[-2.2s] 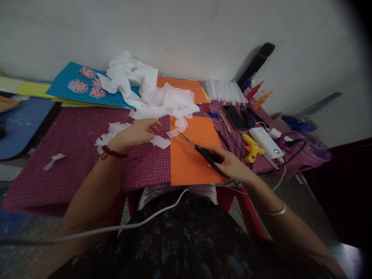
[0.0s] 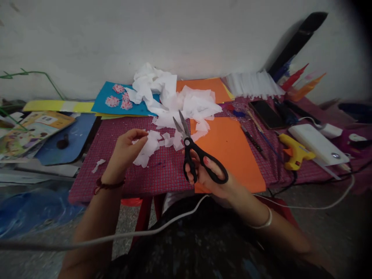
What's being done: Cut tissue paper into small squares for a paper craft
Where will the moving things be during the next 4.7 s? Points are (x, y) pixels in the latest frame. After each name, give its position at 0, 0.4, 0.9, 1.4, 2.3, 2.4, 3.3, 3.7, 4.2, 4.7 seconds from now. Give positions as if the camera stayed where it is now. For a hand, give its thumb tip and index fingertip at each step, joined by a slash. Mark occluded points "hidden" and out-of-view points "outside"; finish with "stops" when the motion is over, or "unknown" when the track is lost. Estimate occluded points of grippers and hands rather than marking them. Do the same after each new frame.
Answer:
black-handled scissors: (191, 147) (193, 146) (199, 135) (168, 137) (172, 143) (171, 143) (168, 140) (169, 141) (169, 138) (168, 143)
small tissue paper piece: hidden hidden hidden (118, 122) (127, 128) (132, 127) (141, 123) (142, 124) (139, 125) (143, 128)
right hand: (205, 158)/(191, 158) (209, 158)/(191, 158) (207, 151)/(197, 140) (171, 150)/(164, 136) (171, 153)/(168, 143) (170, 154)/(168, 143) (168, 151)/(167, 143) (168, 150)/(168, 145) (171, 149)/(168, 141) (168, 154)/(166, 144)

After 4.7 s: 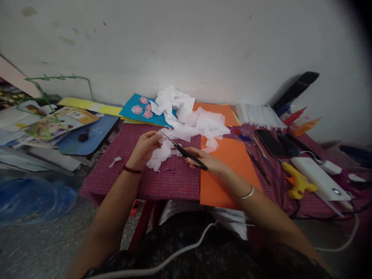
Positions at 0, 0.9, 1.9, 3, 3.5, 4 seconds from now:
black-handled scissors: (183, 152) (182, 147) (181, 151) (186, 148) (265, 106) (258, 115)
small tissue paper piece: (163, 135) (154, 128) (163, 139) (169, 130) hidden hidden
left hand: (163, 136)/(160, 138) (154, 129)/(152, 129) (163, 140)/(160, 141) (174, 138)/(174, 131) (165, 141)/(169, 131) unknown
right hand: (183, 161)/(179, 153) (191, 152)/(185, 155) (186, 158)/(184, 159) (203, 156)/(187, 158) (271, 113)/(246, 111) (256, 117)/(243, 114)

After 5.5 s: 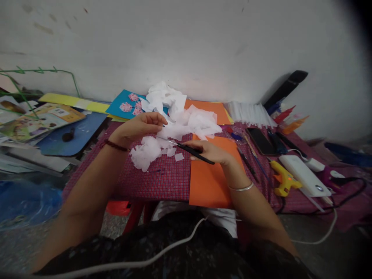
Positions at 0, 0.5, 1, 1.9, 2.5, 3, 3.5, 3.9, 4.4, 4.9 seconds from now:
black-handled scissors: (187, 149) (185, 148) (181, 142) (176, 145) (178, 144) (178, 153) (176, 147) (177, 148) (176, 151) (175, 146)
right hand: (187, 160)/(179, 148) (189, 160)/(180, 151) (187, 151)/(184, 152) (178, 154)/(175, 153) (178, 154)/(176, 151) (175, 162)/(174, 156) (180, 155)/(182, 158) (180, 157)/(181, 158) (175, 159)/(175, 156) (176, 153)/(177, 155)

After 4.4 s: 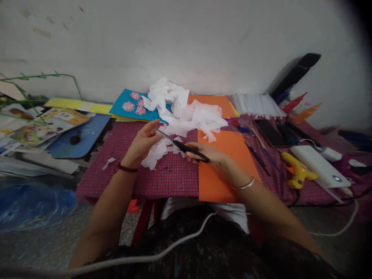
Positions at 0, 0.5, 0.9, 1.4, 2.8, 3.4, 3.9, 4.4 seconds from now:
black-handled scissors: (183, 147) (181, 142) (184, 142) (182, 147) (179, 146) (180, 146) (178, 145) (231, 108)
small tissue paper piece: (160, 132) (158, 136) (150, 125) (161, 130) (158, 136) (159, 135) (158, 133) (149, 131)
left hand: (164, 137)/(162, 122) (160, 132)/(159, 133) (151, 129)/(147, 132) (160, 136)/(157, 138) (162, 135)/(159, 139) (161, 136)/(158, 139) (164, 138)/(162, 135) (146, 136)/(150, 132)
right hand: (183, 156)/(182, 153) (183, 149)/(184, 152) (184, 152)/(182, 149) (181, 155)/(178, 151) (182, 154)/(182, 154) (183, 154)/(181, 154) (191, 150)/(180, 158) (243, 117)/(218, 120)

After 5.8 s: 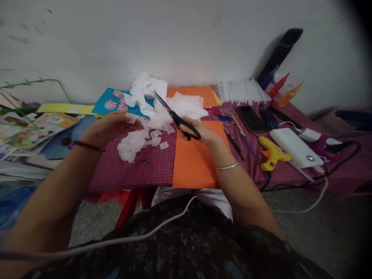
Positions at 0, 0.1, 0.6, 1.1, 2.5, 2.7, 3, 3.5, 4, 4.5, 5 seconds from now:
black-handled scissors: (176, 118) (170, 120) (149, 143) (150, 145) (147, 142) (146, 142) (146, 143) (145, 144) (148, 139) (146, 143) (147, 140)
small tissue paper piece: hidden hidden (119, 130) (121, 139) (108, 128) (122, 127) (127, 132) (127, 131) (123, 131) stops
left hand: (132, 120)/(132, 121) (128, 122)/(132, 121) (116, 143)/(123, 139) (116, 157)/(125, 158) (113, 126)/(108, 128) (122, 128)/(120, 130) (127, 134)/(124, 137) (129, 136)/(124, 139) (126, 136)/(123, 138) stops
right hand: (177, 126)/(177, 127) (172, 130)/(172, 130) (155, 151)/(151, 150) (156, 152)/(151, 151) (148, 149)/(152, 150) (147, 149)/(152, 151) (146, 150)/(152, 151) (144, 152)/(148, 150) (148, 145)/(153, 146) (146, 151)/(148, 149) (147, 146)/(150, 147)

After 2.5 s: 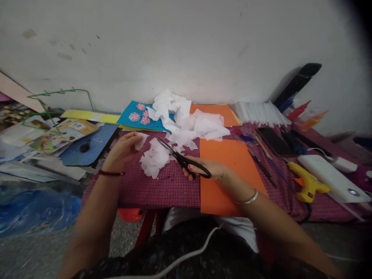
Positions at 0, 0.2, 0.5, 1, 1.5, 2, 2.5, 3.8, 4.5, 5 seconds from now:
small tissue paper piece: (141, 141) (153, 141) (158, 146) (158, 146) (153, 145) (154, 144) (155, 144) stops
left hand: (146, 140)/(140, 141) (153, 143)/(150, 144) (158, 149)/(153, 151) (160, 151)/(153, 154) (156, 151)/(153, 152) (157, 147)/(155, 152) (157, 149)/(156, 153) (162, 154)/(160, 156) (159, 152)/(159, 149) (160, 150)/(160, 148)
right hand: (186, 169)/(181, 168) (184, 169)/(182, 169) (182, 169)/(181, 169) (178, 170)/(176, 166) (183, 164)/(181, 163) (182, 170)/(177, 166) (183, 165)/(178, 164) (186, 170)/(185, 171) (186, 168)/(182, 168) (193, 166)/(181, 171)

